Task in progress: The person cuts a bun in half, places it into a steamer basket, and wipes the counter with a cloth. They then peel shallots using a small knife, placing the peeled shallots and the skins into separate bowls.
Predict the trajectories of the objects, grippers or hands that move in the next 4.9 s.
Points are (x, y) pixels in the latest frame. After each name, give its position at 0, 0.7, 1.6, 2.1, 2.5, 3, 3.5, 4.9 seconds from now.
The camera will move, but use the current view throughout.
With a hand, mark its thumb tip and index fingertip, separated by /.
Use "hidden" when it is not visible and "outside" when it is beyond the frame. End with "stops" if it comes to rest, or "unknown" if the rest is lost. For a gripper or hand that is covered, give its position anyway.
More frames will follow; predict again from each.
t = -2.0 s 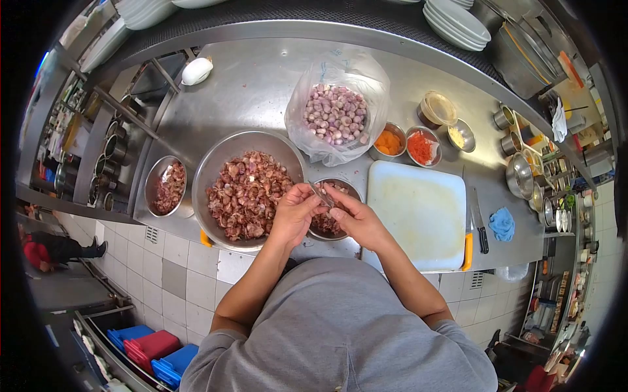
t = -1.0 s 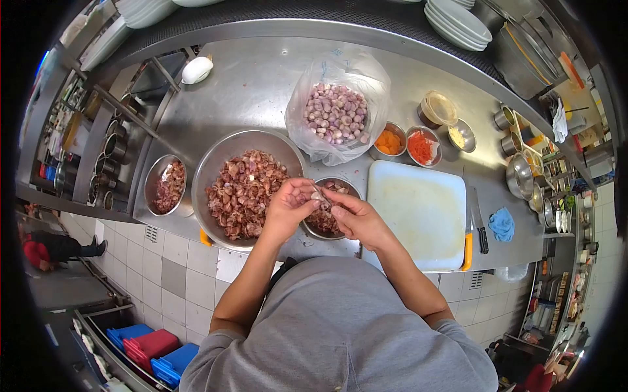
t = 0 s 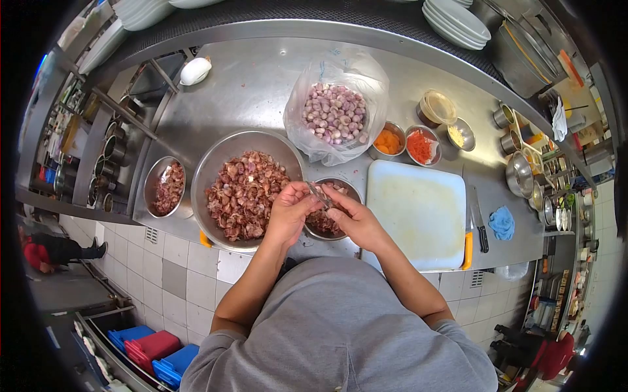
small paring knife with wooden handle: (323, 198) (329, 200) (336, 198) (356, 209) (386, 213) (360, 222) (357, 223) (342, 206)
small shallot: (315, 196) (315, 188) (316, 129) hidden hidden hidden hidden hidden
left hand: (313, 197)/(311, 187) (312, 193)/(316, 181) (315, 135)/(312, 122) (332, 225)/(352, 208) (328, 210)/(335, 197) (267, 217)/(268, 198) (247, 194)/(248, 172) (266, 179)/(264, 175)
right hand: (331, 213)/(325, 187) (335, 206)/(323, 192) (334, 211)/(336, 189) (354, 222)/(371, 181) (379, 230)/(381, 200) (358, 231)/(355, 223) (351, 230)/(348, 221) (337, 217)/(333, 206)

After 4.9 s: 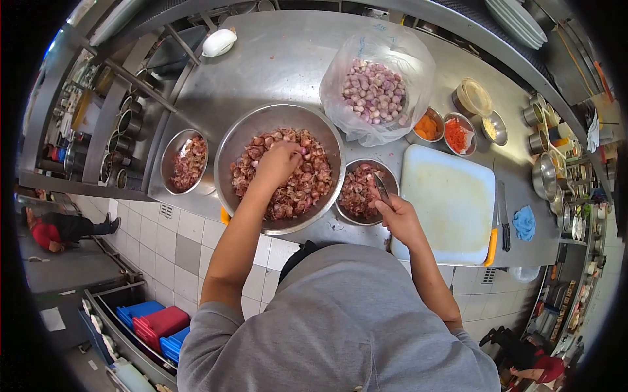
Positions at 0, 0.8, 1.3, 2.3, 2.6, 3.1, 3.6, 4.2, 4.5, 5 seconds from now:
small paring knife with wooden handle: (383, 191) (379, 195) (354, 192) (369, 192) (384, 178) (361, 190) (363, 187) (373, 188) (364, 189) (372, 181)
small shallot: (297, 155) (310, 154) (351, 179) (359, 184) (354, 178) (355, 180) (359, 191) (361, 179) stops
left hand: (299, 156)/(297, 152) (310, 163)/(313, 147) (346, 193)/(350, 172) (358, 189)/(363, 178) (350, 179)/(354, 169) (351, 182)/(357, 174) (360, 192)/(364, 180) (356, 183)/(359, 171) (354, 183)/(354, 171) (358, 187)/(354, 175)
right hand: (377, 203)/(372, 190) (381, 208)/(377, 186) (365, 207)/(363, 174) (371, 194)/(365, 183) (387, 185)/(384, 168) (371, 206)/(369, 176) (371, 202)/(369, 183) (379, 190)/(370, 186) (372, 201)/(374, 171) (377, 199)/(372, 177)

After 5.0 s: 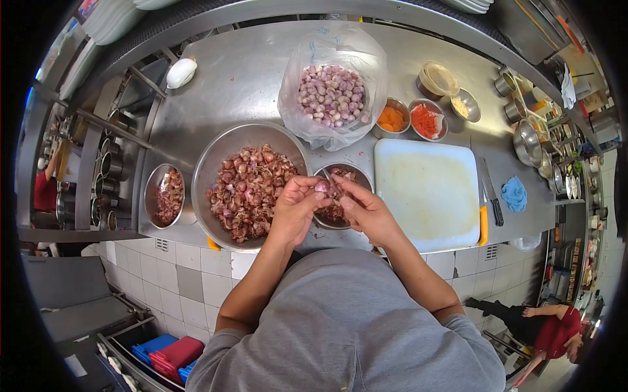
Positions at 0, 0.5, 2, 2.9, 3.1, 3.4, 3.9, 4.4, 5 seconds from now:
small paring knife with wooden handle: (335, 186) (324, 193) (325, 195) (327, 194) (334, 190) (327, 193) (338, 194) (326, 194) (344, 192)
left hand: (321, 194)/(316, 183) (319, 200)/(312, 189) (317, 196)/(317, 185) (319, 198)/(314, 196) (320, 193)/(317, 182) (318, 195)/(316, 181) (320, 194)/(320, 177) (321, 197)/(319, 186) (317, 193)/(320, 181)

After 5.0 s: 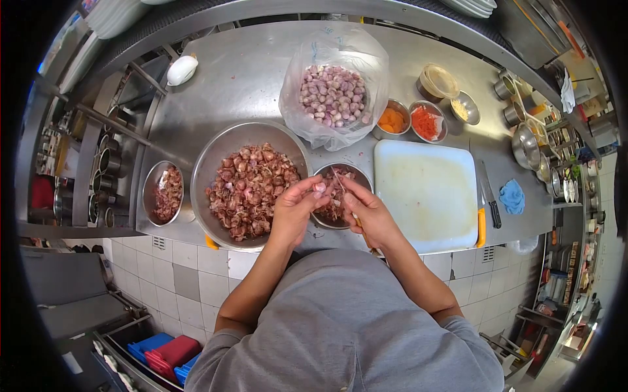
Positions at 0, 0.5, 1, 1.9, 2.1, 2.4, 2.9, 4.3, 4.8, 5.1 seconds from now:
small paring knife with wooden handle: (344, 191) (327, 198) (334, 189) (331, 195) (334, 193) (348, 192) (353, 197) (346, 194) (356, 191) (352, 195)
small shallot: (319, 188) (320, 187) (322, 190) (319, 189) (311, 185) (310, 154) hidden hidden hidden hidden
left hand: (318, 192)/(321, 180) (318, 193)/(319, 181) (320, 196)/(323, 186) (315, 191)/(316, 178) (304, 184)/(309, 173) (308, 158)/(309, 147) (330, 197)/(351, 187) (235, 202)/(238, 188) (231, 190)/(233, 175) (278, 212)/(285, 192)
right hand: (344, 196)/(337, 180) (336, 212)/(330, 185) (341, 204)/(334, 186) (340, 207)/(334, 184) (341, 205)/(339, 179) (347, 196)/(344, 177) (356, 205)/(372, 168) (339, 208)/(339, 186) stops

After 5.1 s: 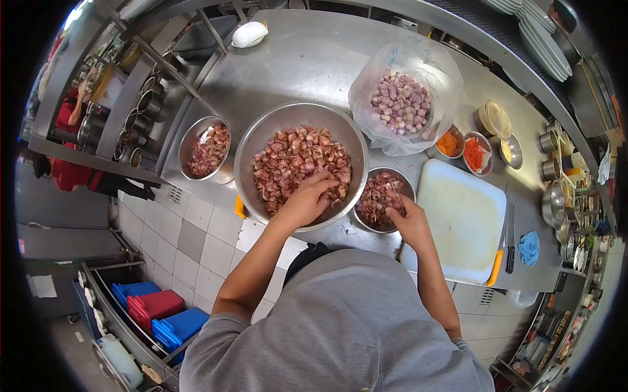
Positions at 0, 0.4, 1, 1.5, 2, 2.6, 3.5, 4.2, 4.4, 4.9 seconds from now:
small paring knife with wooden handle: (400, 203) (402, 204) (401, 203) (404, 204) (404, 205) (404, 206) (374, 202) (371, 191) stops
small shallot: hidden hidden hidden hidden hidden (292, 153) (373, 190) (365, 184) (361, 185) (366, 192)
left hand: (326, 200)/(338, 182) (294, 186)/(295, 168) (294, 161)/(297, 149) (302, 162)/(306, 152) (323, 199)/(327, 190) (299, 152)/(294, 161) (366, 196)/(369, 183) (360, 194)/(358, 180) (359, 196)/(355, 181) (367, 202)/(363, 190)
right hand: (390, 211)/(392, 194) (391, 213)/(394, 197) (391, 212)/(392, 197) (393, 213)/(395, 197) (394, 213)/(395, 197) (392, 213)/(394, 198) (381, 219)/(386, 187) (376, 209)/(375, 180) (373, 214)/(371, 185) (377, 210)/(380, 189)

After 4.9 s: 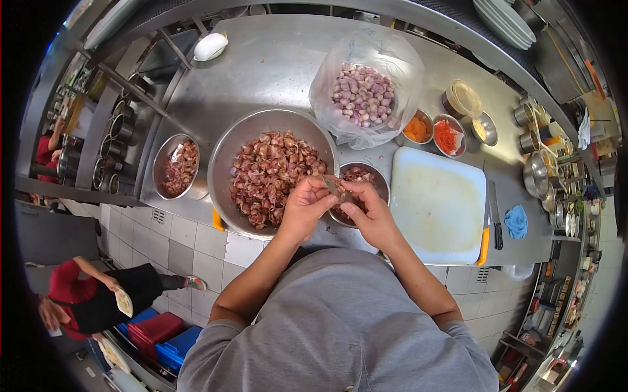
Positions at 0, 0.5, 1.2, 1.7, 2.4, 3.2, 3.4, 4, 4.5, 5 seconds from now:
small paring knife with wooden handle: (337, 190) (351, 191) (353, 193) (350, 200) (363, 190) (419, 235) (429, 255) (441, 323) (433, 295) (421, 260)
small shallot: (332, 189) (337, 184) (342, 186) (344, 189) (349, 192) (405, 236) (415, 253) hidden hidden (389, 251)
left hand: (334, 200)/(328, 188) (329, 186)/(338, 174) (340, 193)/(341, 177) (343, 199)/(343, 183) (349, 191)/(351, 184) (409, 246)/(405, 241) (417, 263)/(414, 258) (430, 328)/(423, 328) (426, 323)/(429, 321) (384, 255)/(389, 250)
right hand: (345, 206)/(345, 185) (359, 193)/(349, 188) (363, 204)/(360, 181) (356, 217)/(352, 188) (368, 201)/(364, 184) (413, 249)/(416, 243) (422, 266)/(424, 263) (422, 338)/(435, 330) (425, 327)/(429, 321) (404, 269)/(407, 266)

